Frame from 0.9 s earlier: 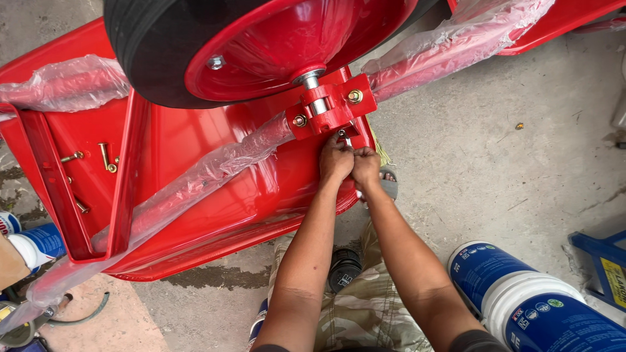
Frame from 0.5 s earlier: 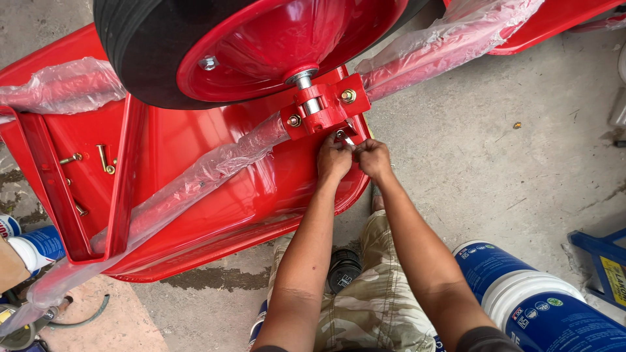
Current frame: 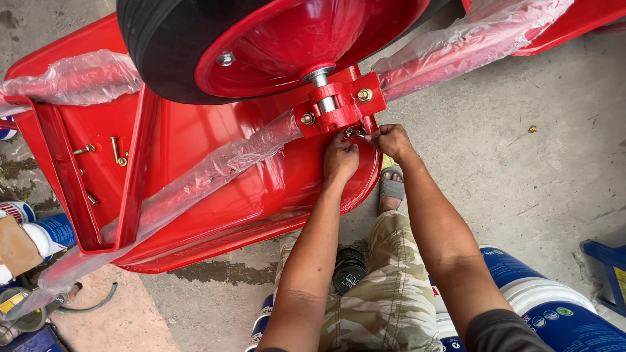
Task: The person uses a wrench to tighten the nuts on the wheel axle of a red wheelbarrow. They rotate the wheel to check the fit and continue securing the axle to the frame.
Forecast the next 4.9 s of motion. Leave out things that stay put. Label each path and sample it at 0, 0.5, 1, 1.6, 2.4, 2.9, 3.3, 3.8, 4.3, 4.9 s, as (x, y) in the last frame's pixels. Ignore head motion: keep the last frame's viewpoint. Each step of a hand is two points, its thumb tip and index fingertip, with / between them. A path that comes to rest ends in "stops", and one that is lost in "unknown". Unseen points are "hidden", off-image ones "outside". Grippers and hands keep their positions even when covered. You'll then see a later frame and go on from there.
silver wrench: (379, 143) (360, 169) (377, 153) (359, 168) (383, 147) (365, 163) (374, 157) (374, 155) (378, 153) (371, 153)
left hand: (354, 145)/(343, 133) (357, 146)/(348, 134) (356, 146)/(347, 135) (355, 145)/(349, 135) (356, 151)/(348, 140) (356, 149)/(357, 148) (356, 150)/(357, 153) (354, 149)/(355, 148) (357, 149)/(354, 147) (360, 147)/(353, 138)
right hand: (374, 141)/(370, 140) (360, 152)/(355, 154) (371, 144)/(370, 145) (360, 146)/(356, 152) (368, 138)/(366, 141) (358, 142)/(355, 148) (363, 144)/(360, 150) stops

